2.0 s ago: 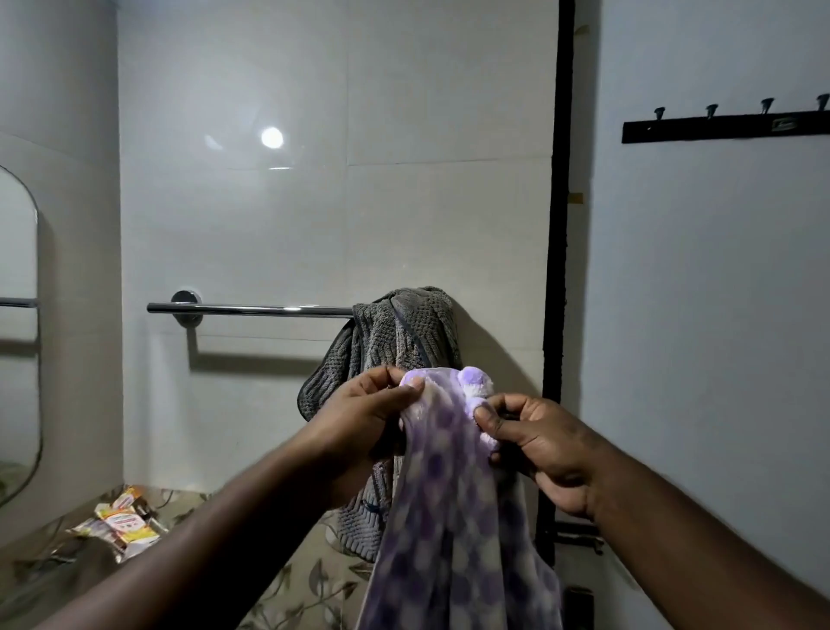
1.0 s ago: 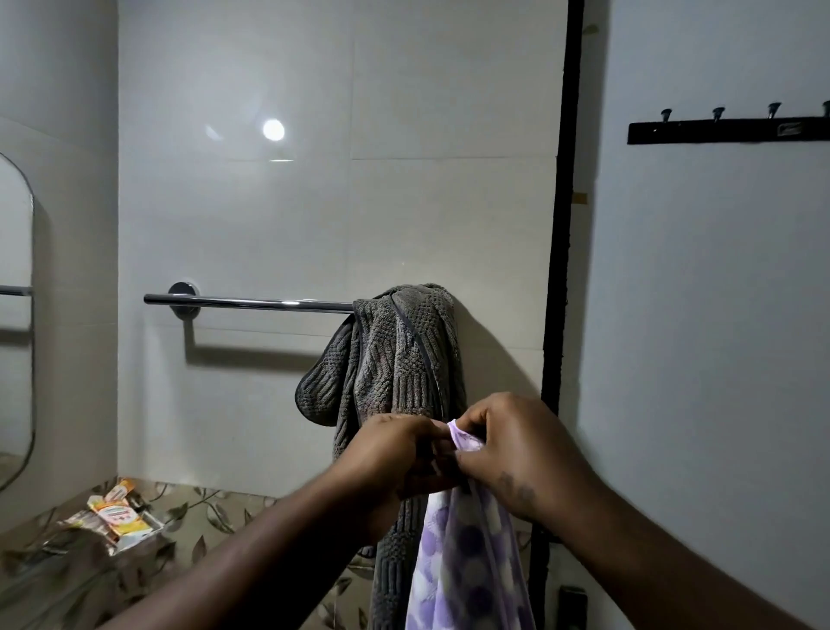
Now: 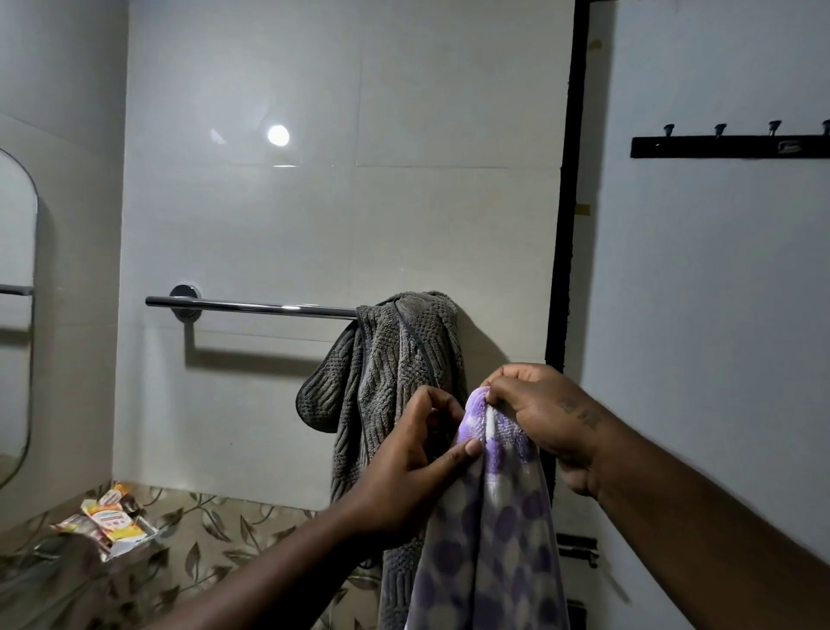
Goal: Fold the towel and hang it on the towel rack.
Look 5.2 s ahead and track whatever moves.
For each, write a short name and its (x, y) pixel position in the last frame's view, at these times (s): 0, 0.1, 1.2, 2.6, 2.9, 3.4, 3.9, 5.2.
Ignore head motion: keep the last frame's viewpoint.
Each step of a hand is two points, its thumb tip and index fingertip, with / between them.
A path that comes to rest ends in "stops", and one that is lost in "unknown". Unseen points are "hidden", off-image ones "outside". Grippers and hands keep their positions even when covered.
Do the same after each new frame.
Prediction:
purple and white polka-dot towel: (490, 526) (491, 528) (493, 516) (451, 544) (459, 529) (435, 525) (433, 523) (438, 565)
left hand: (481, 439)/(463, 424) (475, 438)/(461, 432) (459, 479)/(463, 490) (447, 429)/(438, 436) (428, 436)/(397, 456) (389, 456)/(351, 470) (366, 476)/(366, 504) (437, 471)/(429, 461)
right hand: (491, 395)/(485, 410) (491, 389)/(484, 406) (541, 382)/(529, 382) (434, 456)/(414, 398) (465, 440)/(453, 415) (487, 424)/(490, 417) (489, 422)/(499, 415) (424, 479)/(423, 457)

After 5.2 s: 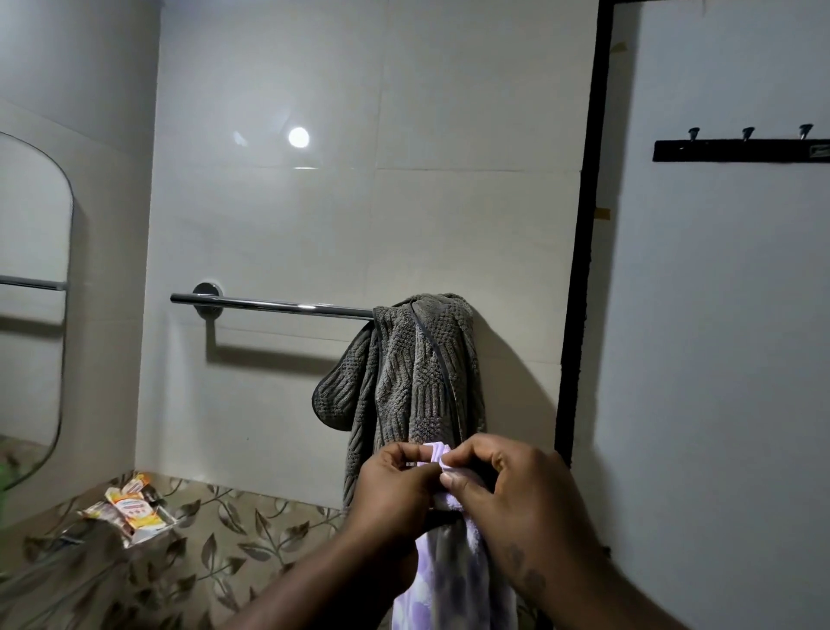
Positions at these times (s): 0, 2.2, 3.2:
purple and white polka-dot towel: (451, 565) (459, 506) (490, 496)
left hand: (451, 471)/(443, 462) (357, 376)/(346, 388) (487, 447)/(433, 359)
right hand: (439, 479)/(439, 457) (575, 389)/(549, 385) (534, 417)/(542, 363)

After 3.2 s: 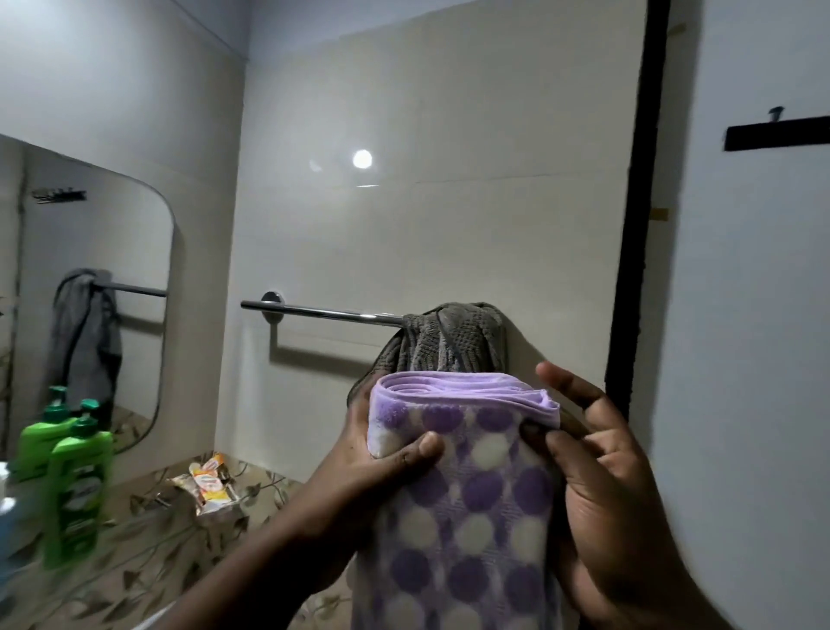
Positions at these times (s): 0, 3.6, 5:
purple and white polka-dot towel: (462, 507) (266, 377) (277, 370)
gray textured towel: (444, 342) (444, 342) (454, 479)
left hand: (449, 453)/(421, 364) (307, 314)/(310, 302) (507, 398)/(490, 401)
right hand: (527, 431)/(535, 374) (305, 300)/(331, 304) (532, 375)/(530, 375)

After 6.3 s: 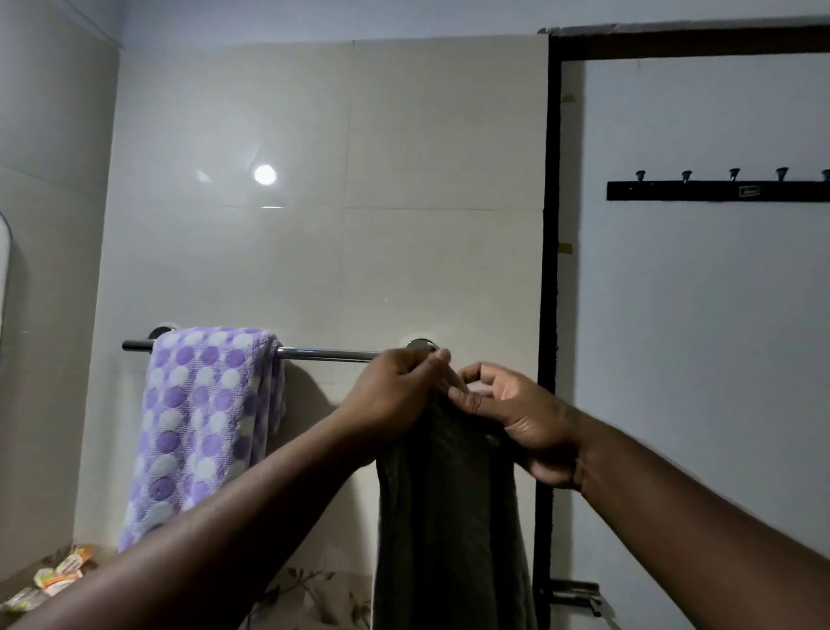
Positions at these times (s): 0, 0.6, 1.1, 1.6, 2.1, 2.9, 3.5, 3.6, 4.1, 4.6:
gray textured towel: (449, 520) (421, 516) (399, 530) (420, 532) (407, 526) (399, 521) (390, 532) (395, 541) (398, 539) (414, 546)
left hand: (452, 350)/(452, 385) (440, 381)/(437, 378) (439, 427)/(424, 413) (443, 397)/(436, 394) (440, 387)/(431, 367) (407, 379)/(399, 372) (435, 402)/(416, 402) (455, 435)/(450, 401) (446, 447)/(442, 403) (442, 449)/(446, 408)
right hand: (448, 396)/(441, 391) (450, 388)/(447, 388) (450, 441)/(443, 447) (432, 413)/(442, 407) (456, 437)/(451, 437) (426, 474)/(426, 445) (453, 437)/(448, 439) (440, 407)/(440, 408) (440, 425)/(428, 409) (440, 432)/(437, 423)

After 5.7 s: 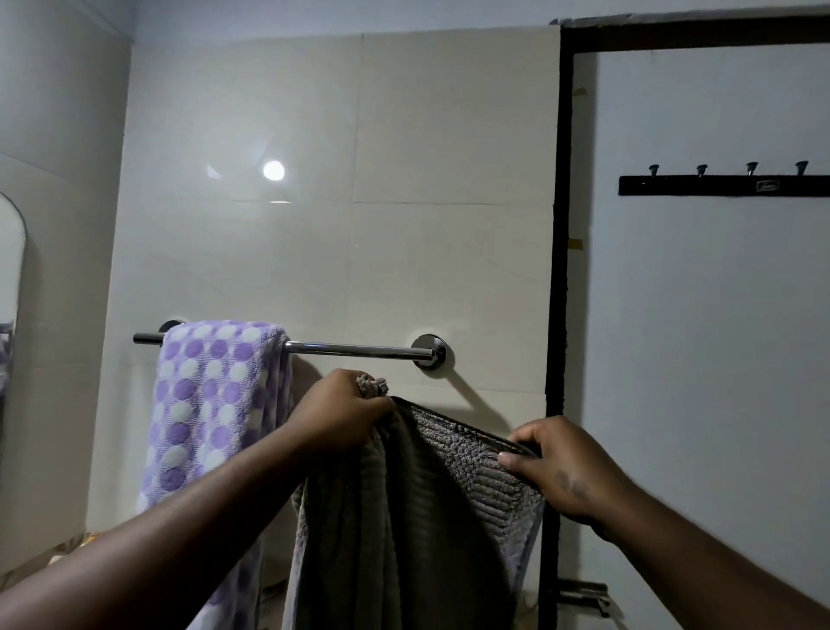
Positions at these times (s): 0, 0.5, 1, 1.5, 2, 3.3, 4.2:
gray textured towel: (409, 520) (420, 524) (420, 539) (437, 520) (432, 530) (464, 548) (490, 510)
left hand: (388, 399)/(371, 413) (401, 411)/(376, 430) (455, 398)/(436, 430) (416, 447)/(367, 458) (392, 403)/(393, 414) (457, 448)/(463, 437) (452, 458)/(432, 447)
right hand: (493, 459)/(499, 462) (501, 437)/(497, 443) (430, 446)/(417, 442) (491, 420)/(487, 423) (488, 440)/(496, 446) (471, 430)/(462, 438) (483, 357)/(478, 376)

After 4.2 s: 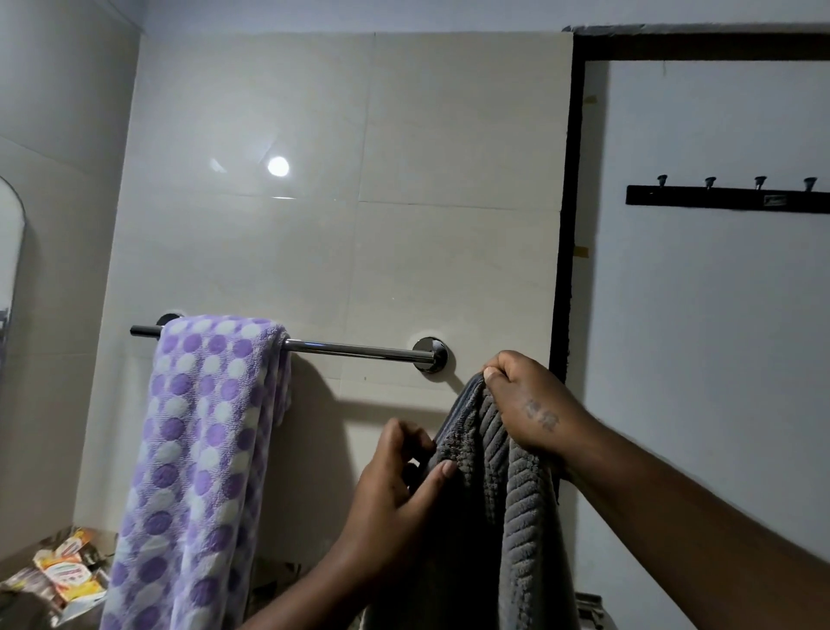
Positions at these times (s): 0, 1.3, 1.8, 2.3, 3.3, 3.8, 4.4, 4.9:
gray textured towel: (490, 520) (447, 547) (442, 556) (438, 536) (457, 535) (406, 536) (442, 565) (451, 583)
left hand: (453, 465)/(433, 453) (420, 452)/(404, 462) (413, 469)/(411, 472) (382, 476)/(364, 469) (338, 563)/(326, 539) (247, 498)/(203, 527) (431, 480)/(429, 503) (439, 482)/(451, 504)
right hand: (487, 363)/(481, 382) (440, 475)/(422, 404) (432, 488)/(411, 444) (484, 433)/(494, 437) (477, 411)/(487, 416) (500, 431)/(510, 437) (411, 453)/(425, 465) (444, 487)/(433, 471)

